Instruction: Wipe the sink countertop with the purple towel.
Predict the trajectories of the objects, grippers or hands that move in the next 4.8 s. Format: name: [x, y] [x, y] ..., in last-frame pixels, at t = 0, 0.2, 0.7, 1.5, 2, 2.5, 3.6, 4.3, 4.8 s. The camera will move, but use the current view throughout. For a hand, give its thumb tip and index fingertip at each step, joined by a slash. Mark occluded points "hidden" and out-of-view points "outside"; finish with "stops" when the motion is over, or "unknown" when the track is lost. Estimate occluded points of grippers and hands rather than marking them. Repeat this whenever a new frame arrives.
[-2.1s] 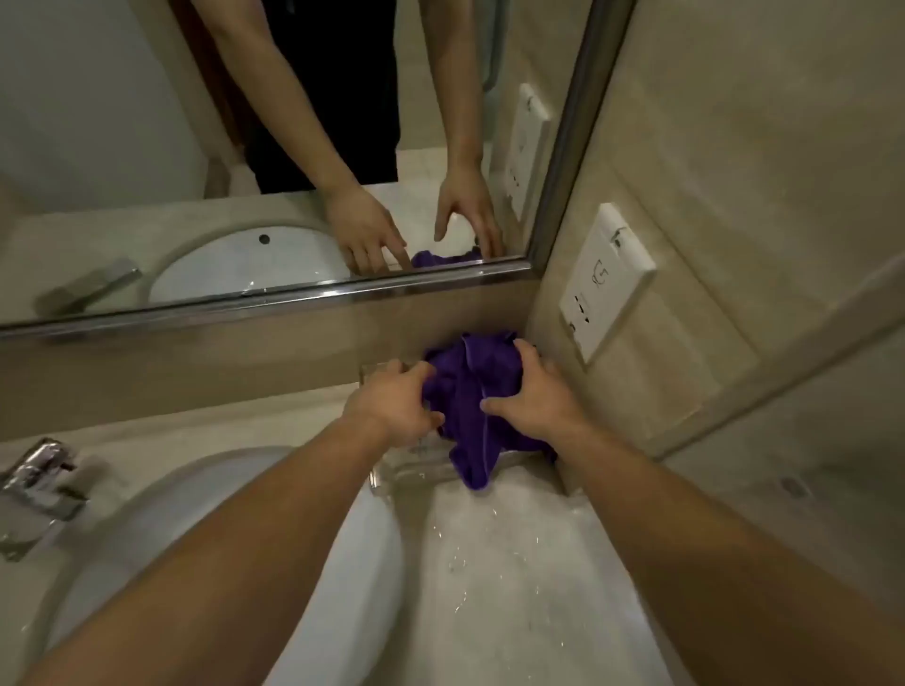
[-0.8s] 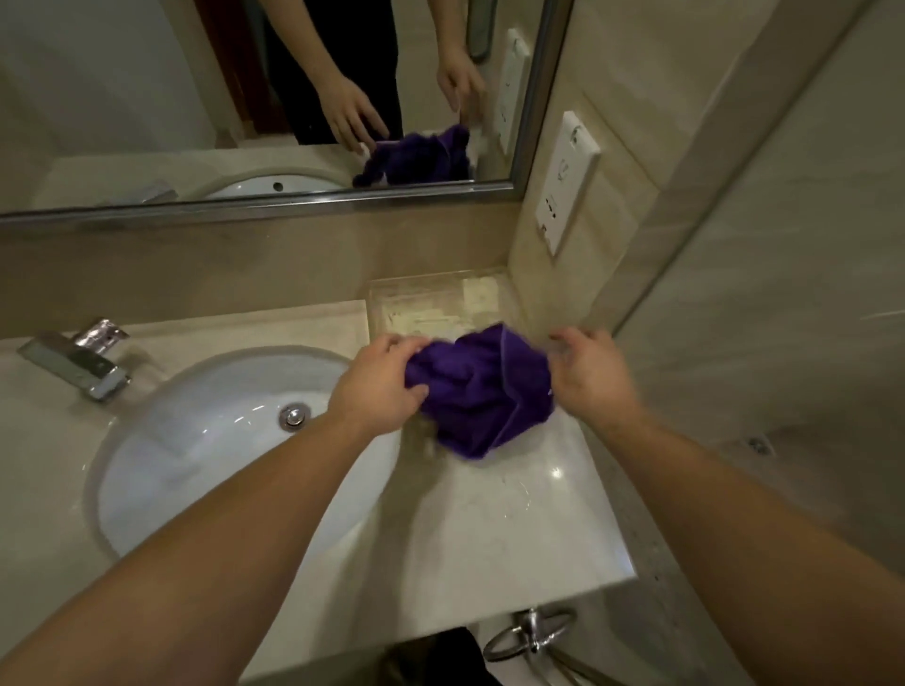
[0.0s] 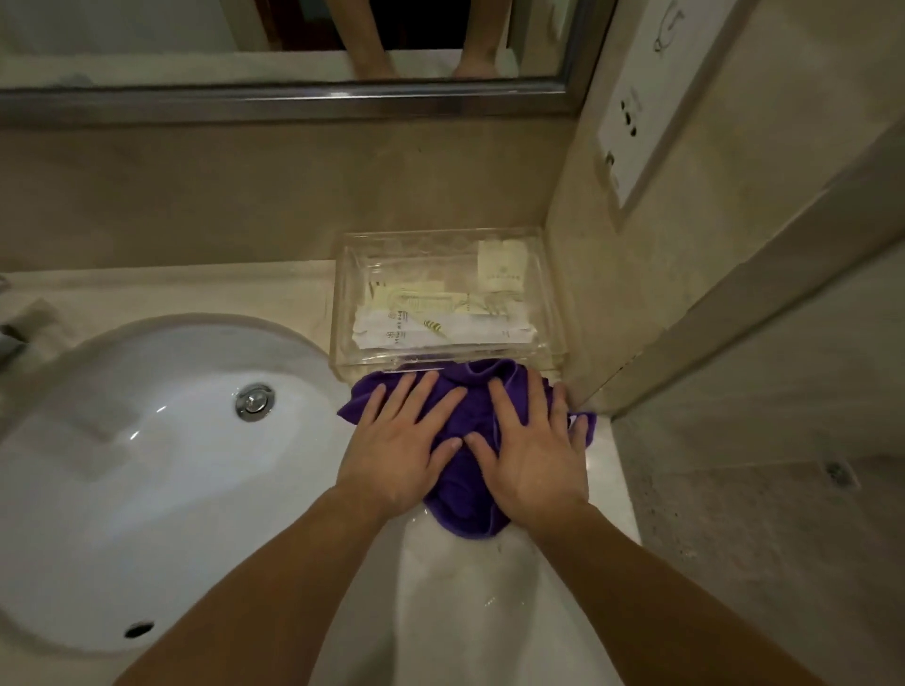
purple towel: [467, 431] [461, 426] [468, 436] [472, 467] [470, 500] [470, 543] [463, 625] [448, 635] [475, 597]
left hand: [458, 435]/[456, 382] [458, 420]/[452, 379] [456, 457]/[456, 397] [450, 480]/[464, 414] [451, 505]/[464, 447] [451, 553]/[462, 487] [444, 642]/[457, 566] [422, 645]/[430, 585] [462, 537]/[466, 506]
right hand: [471, 425]/[497, 370] [474, 415]/[495, 369] [488, 436]/[490, 389] [489, 503]/[491, 425] [487, 542]/[491, 459] [482, 591]/[492, 499] [472, 678]/[489, 570] [462, 649]/[480, 598] [511, 545]/[502, 512]

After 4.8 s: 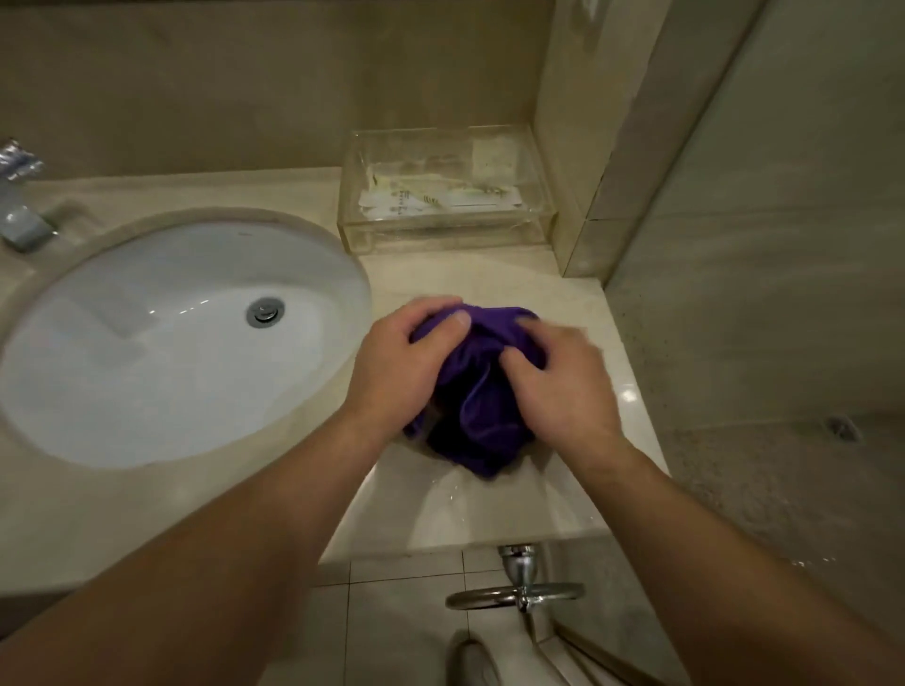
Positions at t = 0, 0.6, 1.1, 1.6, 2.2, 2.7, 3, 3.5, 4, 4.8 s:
purple towel: [477, 385] [424, 409] [365, 483] [308, 493] [464, 477] [590, 461] [478, 428] [370, 376] [420, 301] [499, 345]
left hand: [463, 310]/[466, 296] [343, 440]/[366, 411] [257, 461]/[285, 423] [259, 457]/[290, 412] [333, 465]/[332, 421] [332, 460]/[321, 418] [295, 434]/[287, 411] [323, 355]/[314, 353] [340, 358]/[317, 355] [338, 361]/[322, 356]
right hand: [509, 335]/[500, 324] [411, 403]/[431, 346] [355, 470]/[390, 411] [272, 499]/[302, 437] [460, 478]/[488, 420] [594, 441]/[639, 399] [453, 411]/[500, 360] [337, 364]/[356, 311] [412, 280]/[431, 234] [494, 331]/[532, 290]

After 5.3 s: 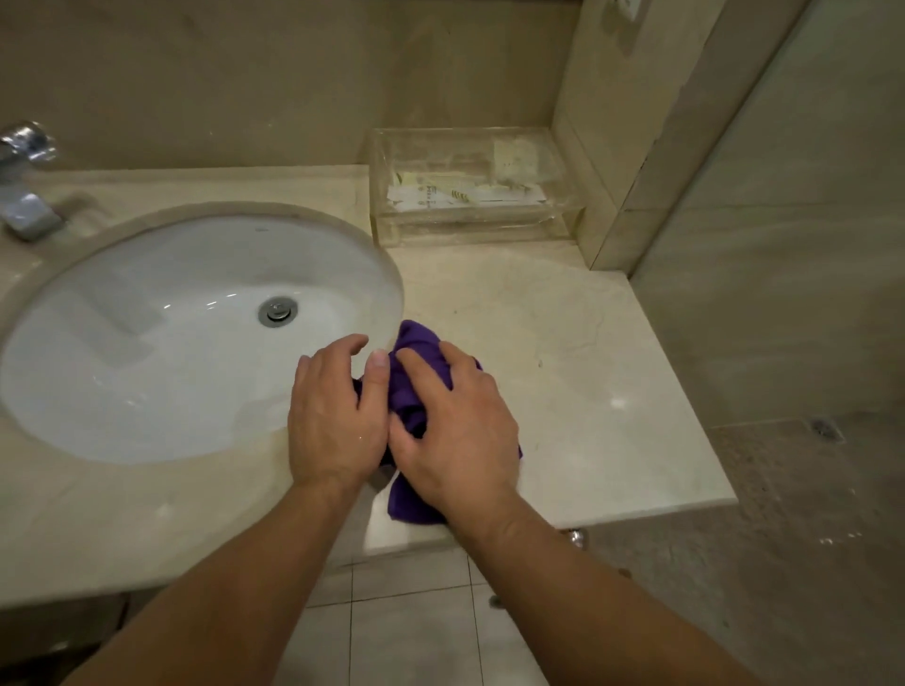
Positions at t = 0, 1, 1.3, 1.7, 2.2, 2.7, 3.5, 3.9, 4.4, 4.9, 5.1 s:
purple towel: [413, 410] [518, 412] [417, 426] [259, 470] outside outside outside outside outside outside outside
left hand: [377, 351]/[366, 340] [136, 481]/[135, 436] [98, 488]/[105, 439] outside/[31, 448] outside outside outside outside outside outside outside
right hand: [387, 407]/[409, 348] [505, 400]/[552, 349] [395, 420]/[444, 361] [230, 458]/[291, 392] outside/[19, 438] outside outside outside outside outside outside

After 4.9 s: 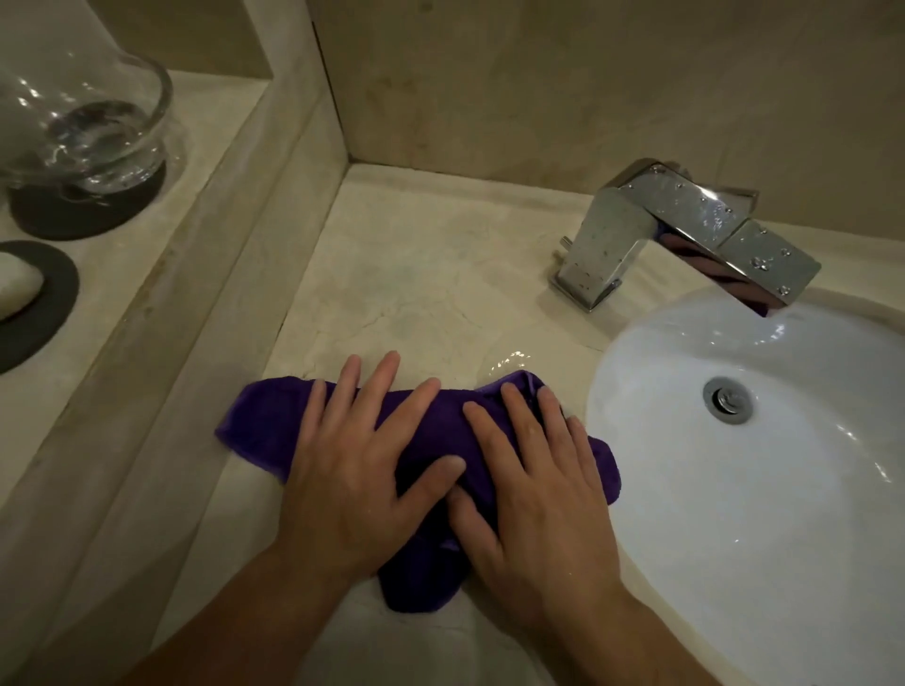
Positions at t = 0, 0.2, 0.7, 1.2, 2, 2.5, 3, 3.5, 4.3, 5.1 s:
purple towel: [436, 460] [429, 427] [425, 369] [426, 328] [422, 288] [439, 254] [444, 269] [450, 311] [437, 429] [405, 578]
left hand: [457, 446]/[427, 385] [449, 407]/[422, 353] [435, 349]/[411, 302] [431, 308]/[407, 265] [421, 287]/[399, 228] [417, 155]/[407, 136] [426, 247]/[425, 194] [435, 294]/[440, 236] [418, 419]/[418, 347] [393, 605]/[399, 475]
right hand: [451, 479]/[466, 405] [441, 438]/[454, 364] [431, 373]/[442, 311] [426, 333]/[436, 277] [432, 279]/[436, 242] [494, 155]/[512, 109] [455, 231]/[467, 187] [464, 286]/[474, 240] [434, 429]/[455, 340] [408, 584]/[440, 467]

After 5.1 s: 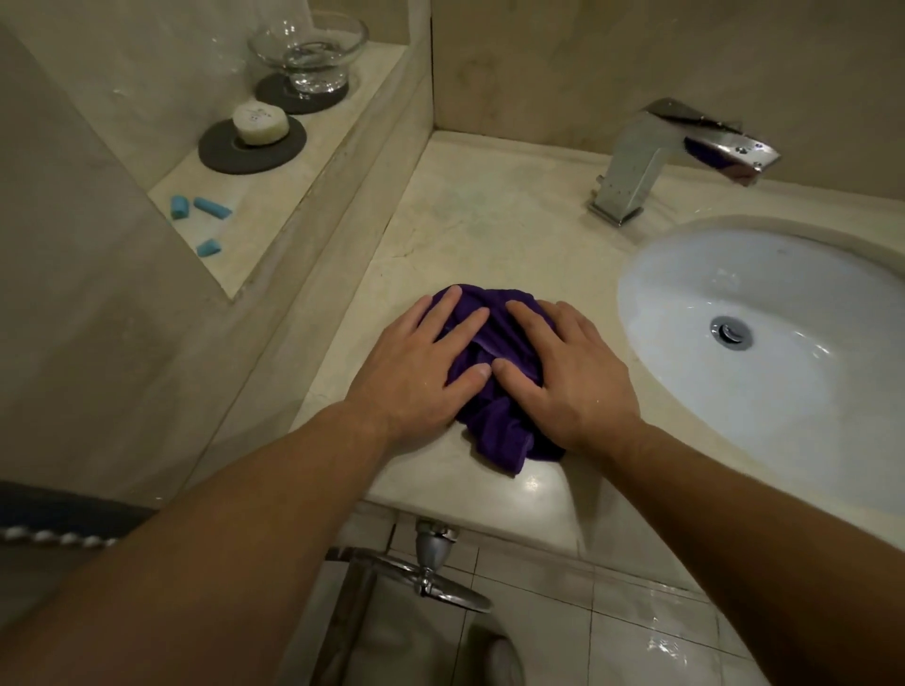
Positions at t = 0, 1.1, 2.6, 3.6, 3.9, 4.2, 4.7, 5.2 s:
purple towel: [488, 368] [523, 311] [598, 322] [623, 317] [600, 326] [590, 358] [538, 437] [544, 533]
left hand: [487, 364]/[484, 304] [530, 312]/[512, 281] [600, 300]/[601, 276] [596, 273]/[598, 232] [600, 283]/[599, 271] [588, 318]/[591, 302] [530, 401]/[538, 372] [522, 492]/[531, 451]
right hand: [496, 355]/[513, 300] [531, 321]/[536, 261] [602, 281]/[600, 268] [639, 277]/[642, 258] [574, 324]/[589, 273] [567, 358]/[587, 303] [499, 458]/[534, 376] [493, 558]/[526, 465]

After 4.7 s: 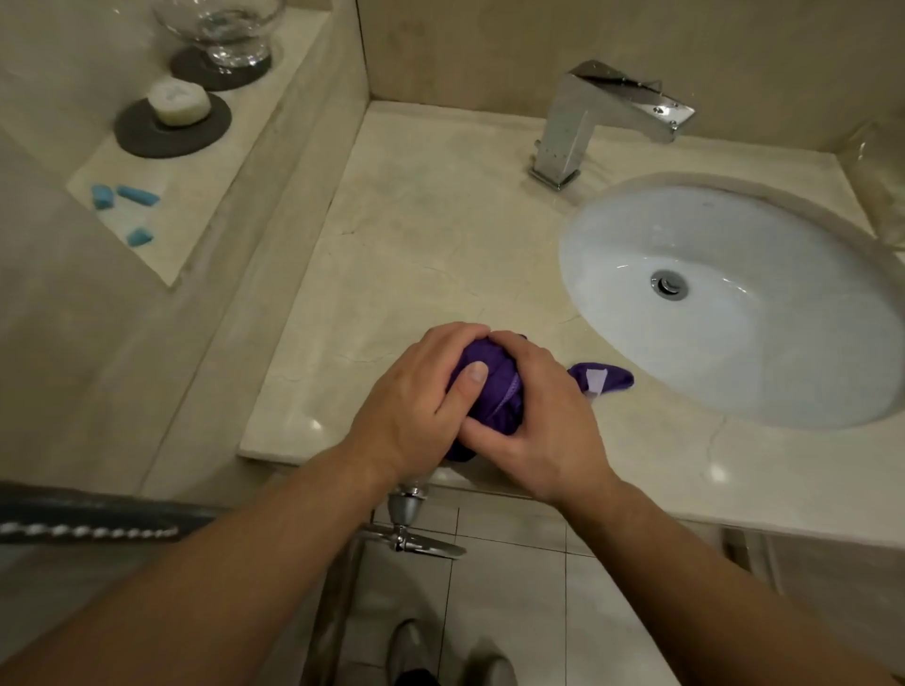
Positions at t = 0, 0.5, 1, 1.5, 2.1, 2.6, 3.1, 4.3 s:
purple towel: [489, 392] [497, 474] [574, 481] [560, 359] [543, 388] [551, 466] [589, 557] outside
left hand: [478, 360]/[486, 332] [474, 440]/[483, 405] [509, 413]/[562, 433] [554, 283]/[565, 348] [537, 345]/[533, 301] [550, 421]/[545, 374] [579, 510]/[575, 482] outside
right hand: [454, 415]/[482, 336] [452, 500]/[476, 417] [614, 470]/[577, 421] [588, 317]/[584, 321] [551, 325]/[535, 308] [568, 404]/[549, 377] [595, 485]/[573, 474] outside

